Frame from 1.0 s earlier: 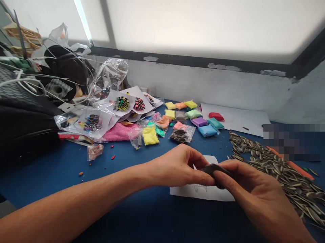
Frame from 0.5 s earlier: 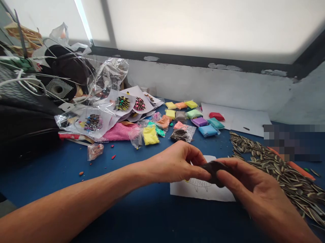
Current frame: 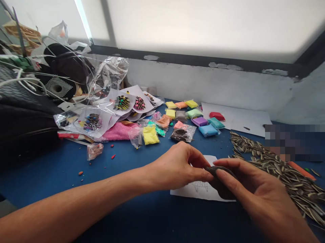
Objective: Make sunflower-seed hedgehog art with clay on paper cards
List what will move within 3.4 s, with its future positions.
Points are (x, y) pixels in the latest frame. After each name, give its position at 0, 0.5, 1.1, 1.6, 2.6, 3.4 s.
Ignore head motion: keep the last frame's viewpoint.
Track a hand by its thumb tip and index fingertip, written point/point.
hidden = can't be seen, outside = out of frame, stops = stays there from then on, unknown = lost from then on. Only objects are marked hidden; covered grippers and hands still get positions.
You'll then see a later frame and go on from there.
flattened dark brown clay piece: (219, 180) (221, 182) (222, 179) (223, 164) (202, 175) (200, 173)
left hand: (216, 179)/(213, 177) (213, 179)/(221, 183) (211, 178)/(215, 184) (196, 162)/(201, 172) (176, 156)/(191, 156) (177, 157)/(190, 157)
right hand: (214, 171)/(211, 171) (212, 170)/(210, 170) (221, 161)/(213, 173) (223, 159)/(221, 162) (202, 164)/(201, 168) (202, 164)/(201, 167)

